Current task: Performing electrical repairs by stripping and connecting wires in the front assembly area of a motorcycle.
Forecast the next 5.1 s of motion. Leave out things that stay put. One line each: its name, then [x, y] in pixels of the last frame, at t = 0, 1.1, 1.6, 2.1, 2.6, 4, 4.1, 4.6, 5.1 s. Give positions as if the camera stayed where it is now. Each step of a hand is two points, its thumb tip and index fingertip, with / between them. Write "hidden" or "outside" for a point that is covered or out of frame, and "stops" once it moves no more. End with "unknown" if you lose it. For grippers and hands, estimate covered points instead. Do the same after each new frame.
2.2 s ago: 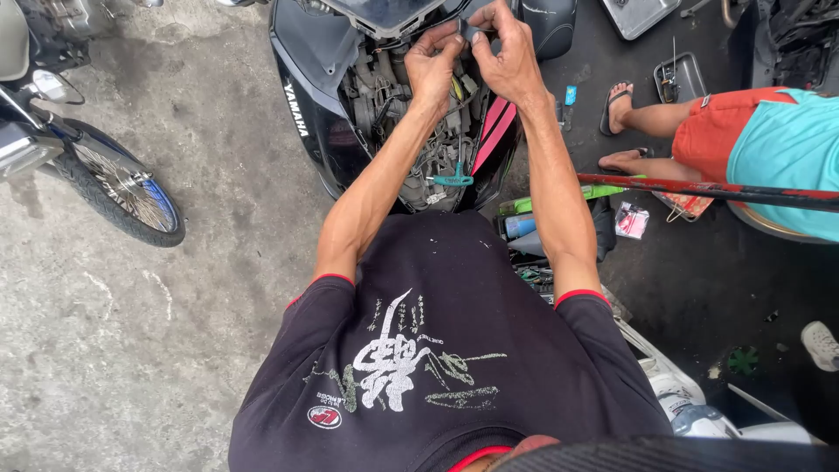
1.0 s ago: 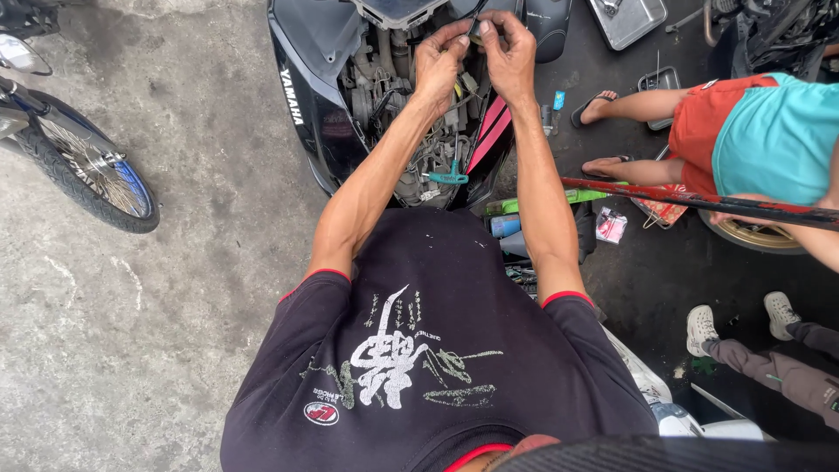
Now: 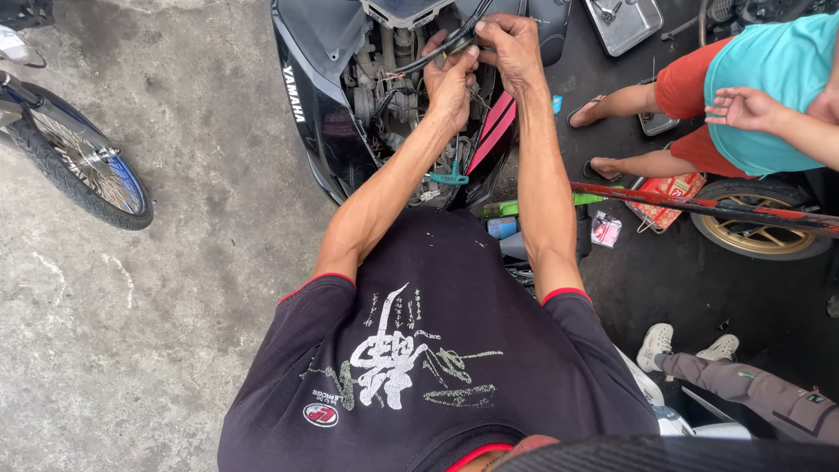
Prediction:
roll of black electrical tape: [456, 42] [454, 48] [460, 41] [490, 30] [462, 49] [486, 49] [492, 59] [461, 65] [476, 75]
black sleeved wire bundle: [448, 43] [451, 29] [470, 26] [445, 36] [448, 41] [440, 63] [442, 65] [439, 60] [436, 71]
left hand: [477, 50]/[447, 30] [472, 46]/[463, 32] [476, 51]/[461, 23] [471, 50]/[440, 32] [470, 62]/[436, 44] [460, 74]/[430, 52] [460, 79]/[428, 56] [463, 86]/[430, 64] [460, 87]/[431, 61]
right hand: [477, 24]/[477, 32] [484, 27]/[482, 19] [476, 30]/[469, 21] [487, 31]/outside [475, 42]/[471, 30] [459, 59]/[485, 25] [475, 62]/[489, 47] [471, 60]/[461, 52] [480, 71]/[478, 62]

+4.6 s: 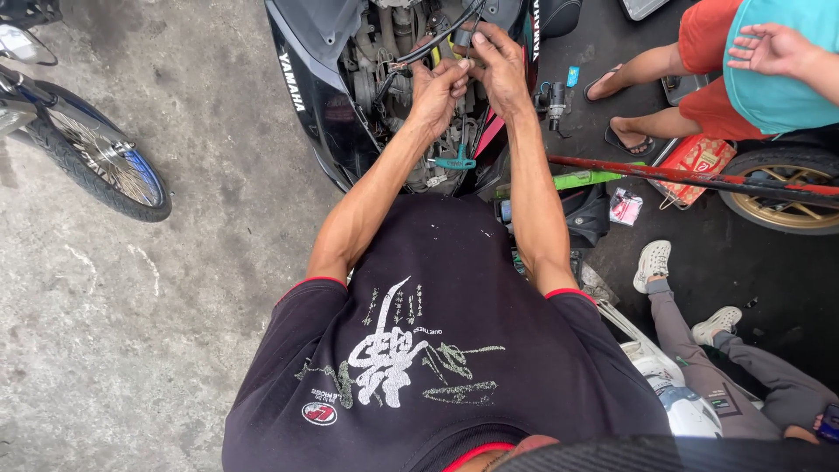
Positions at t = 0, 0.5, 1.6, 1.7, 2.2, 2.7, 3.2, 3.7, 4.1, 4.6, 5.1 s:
roll of black electrical tape: [464, 41] [479, 51] [472, 64] [456, 59] [475, 67] [446, 64] [470, 75] [468, 76] [475, 77] [460, 78] [470, 80]
black sleeved wire bundle: [442, 37] [438, 49] [439, 49] [438, 45] [438, 52] [429, 45] stops
left hand: [467, 63]/[432, 41] [463, 65]/[432, 38] [463, 83]/[412, 66] [460, 81]/[402, 69] [460, 83]/[430, 54] [458, 85]/[426, 61] [457, 87]/[425, 65] [454, 88]/[425, 60] [452, 99]/[431, 68] [454, 98]/[437, 74] [454, 97]/[436, 74]
right hand: [474, 35]/[464, 27] [483, 48]/[481, 37] [473, 58]/[471, 49] [470, 56]/[464, 45] [478, 64]/[480, 59] [473, 59]/[458, 45] [473, 71]/[468, 65] [486, 55]/[464, 36] [478, 71]/[472, 64] [468, 69]/[459, 61] [464, 64]/[481, 28]

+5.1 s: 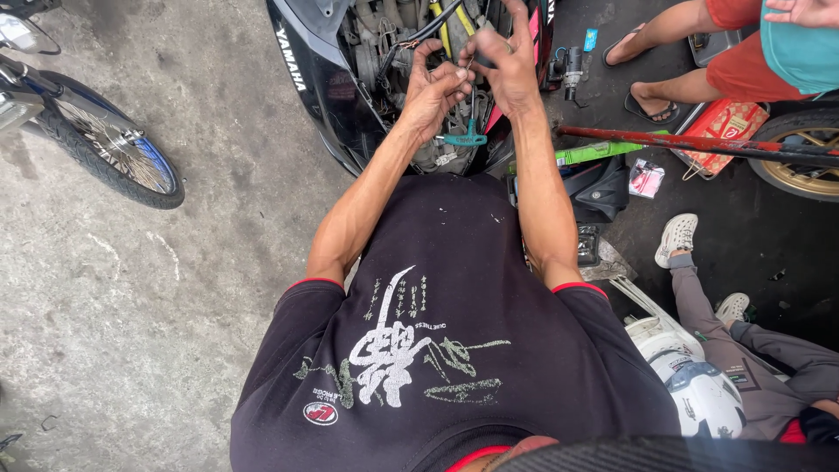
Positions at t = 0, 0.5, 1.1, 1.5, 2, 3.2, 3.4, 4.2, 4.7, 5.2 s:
roll of black electrical tape: [482, 52] [487, 41] [491, 41] [502, 40] [516, 40] outside outside outside outside outside
black sleeved wire bundle: [439, 20] [433, 12] [432, 8] [436, 1] outside outside outside outside outside outside
left hand: [466, 72]/[445, 47] [479, 28]/[473, 32] [481, 19]/[482, 28] [461, 3]/[468, 9] [473, 32]/[470, 28] outside outside outside outside outside
right hand: [476, 36]/outside [477, 37]/[476, 17] [481, 35]/[484, 7] [453, 96]/[460, 115] [508, 22]/outside outside outside outside outside outside

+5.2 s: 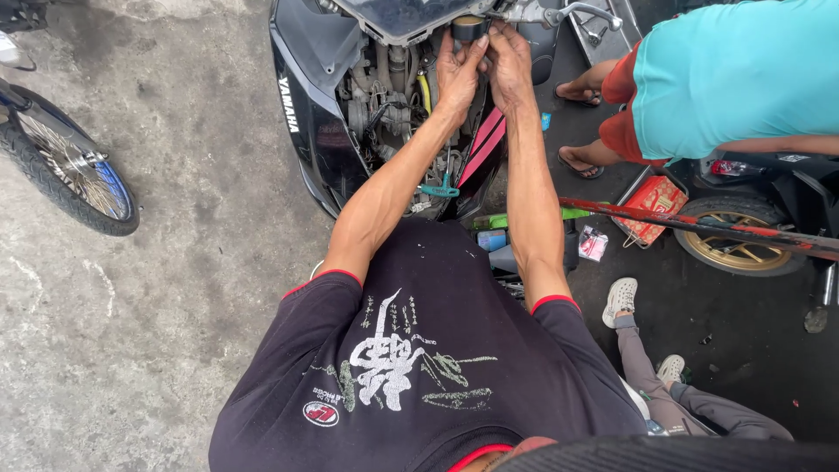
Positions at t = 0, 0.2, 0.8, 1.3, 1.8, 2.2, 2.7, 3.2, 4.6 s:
roll of black electrical tape: [468, 29] [485, 36] [473, 30] [490, 36] [475, 37] [476, 27] [481, 39] [466, 29] [483, 154]
black sleeved wire bundle: [484, 33] [477, 57] [481, 43] [484, 51] [487, 38] [479, 49] [486, 37] [483, 37] [476, 42]
left hand: [486, 38]/[472, 22] [485, 44]/[476, 26] [479, 44]/[476, 43] [481, 47]/[480, 26] [480, 48]/[461, 24] [477, 43]/[468, 22] [477, 47]/[463, 29] [474, 48]/[460, 36] [484, 54]/[474, 41]
right hand: [490, 26]/[481, 27] [501, 54]/[506, 38] [487, 30]/[480, 26] [525, 47]/[520, 33] [493, 29]/[487, 35] [510, 31]/[508, 18] [494, 40]/[490, 32] [510, 40]/[510, 30] [488, 151]/[483, 165]

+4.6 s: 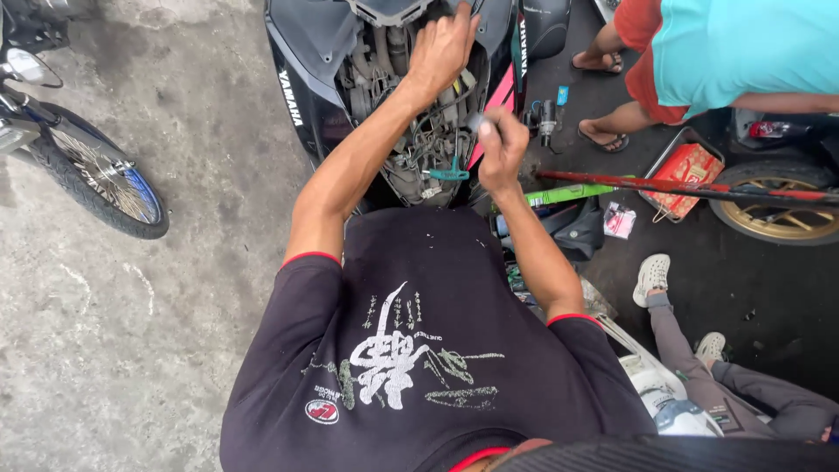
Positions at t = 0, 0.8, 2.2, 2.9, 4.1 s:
roll of black electrical tape: [480, 126] [507, 37] outside [469, 8] hidden
black sleeved wire bundle: [469, 10] [455, 23] outside [444, 8] [434, 9]
left hand: [478, 22]/[468, 9] [446, 35]/[459, 37] [460, 3]/outside [455, 9]/[458, 4] [444, 4]/outside
right hand: [484, 122]/[481, 137] [495, 28]/[494, 34] outside [481, 12]/[483, 2] [452, 37]/[448, 22]

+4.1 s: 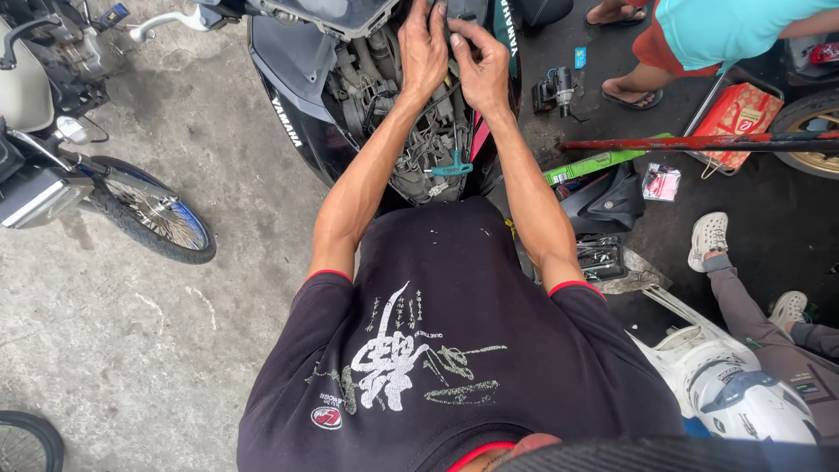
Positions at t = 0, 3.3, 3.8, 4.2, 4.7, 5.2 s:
black sleeved wire bundle: [431, 10] hidden [411, 67] [418, 65] [428, 68] [426, 56]
left hand: [440, 4]/outside [383, 53]/[385, 37] [410, 59]/[411, 47] [425, 58]/[427, 48] [427, 52]/[425, 55] [427, 60]/[429, 51]

